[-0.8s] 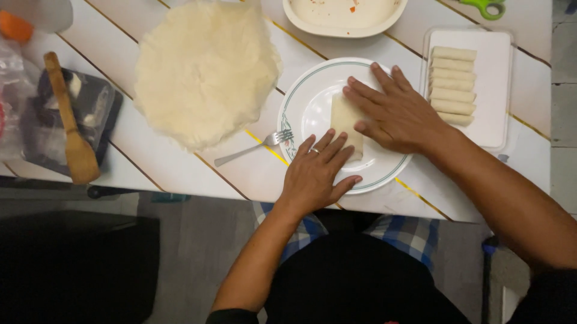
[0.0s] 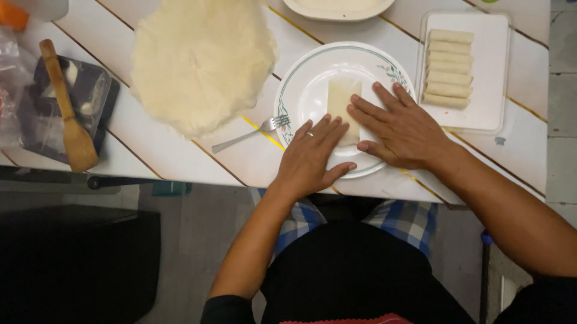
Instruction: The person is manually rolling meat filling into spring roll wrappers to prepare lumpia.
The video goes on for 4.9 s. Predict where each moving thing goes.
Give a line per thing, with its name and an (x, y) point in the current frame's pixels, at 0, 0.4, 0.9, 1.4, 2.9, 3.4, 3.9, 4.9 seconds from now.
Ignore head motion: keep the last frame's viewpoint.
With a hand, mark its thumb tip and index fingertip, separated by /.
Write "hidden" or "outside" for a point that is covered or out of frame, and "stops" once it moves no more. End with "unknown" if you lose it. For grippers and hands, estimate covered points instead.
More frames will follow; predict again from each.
left hand: (353, 165)/(347, 126) (346, 166)/(340, 135) (346, 165)/(339, 136) (347, 165)/(340, 135) (332, 144)/(336, 136) (335, 142)/(337, 133) (333, 137)/(334, 133) (326, 131)/(332, 123)
right hand: (356, 148)/(349, 110) (356, 153)/(350, 104) (357, 166)/(347, 121) (359, 172)/(350, 128) (350, 145)/(349, 139) (350, 141)/(348, 133) (355, 145)/(353, 130) (356, 134)/(353, 126)

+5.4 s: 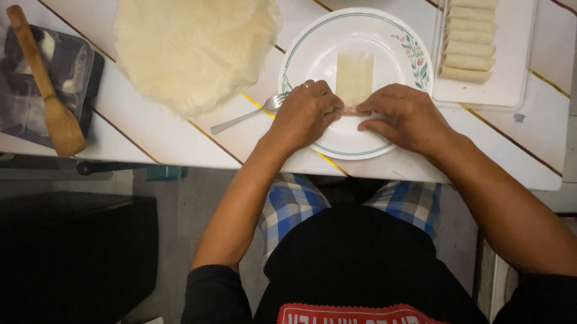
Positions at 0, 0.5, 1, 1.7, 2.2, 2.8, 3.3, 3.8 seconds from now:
left hand: (337, 114)/(339, 108) (338, 115)/(341, 105) (343, 109)/(346, 103) (342, 107)/(345, 102) (345, 105)/(350, 99) (346, 105)/(349, 98) (346, 101)/(349, 94) (347, 98)/(353, 94)
right hand: (366, 121)/(362, 110) (365, 114)/(361, 111) (363, 114)/(361, 108) (365, 112)/(363, 106) (366, 110)/(365, 92) (368, 105)/(369, 99) (369, 101)/(367, 95) (371, 98)/(368, 89)

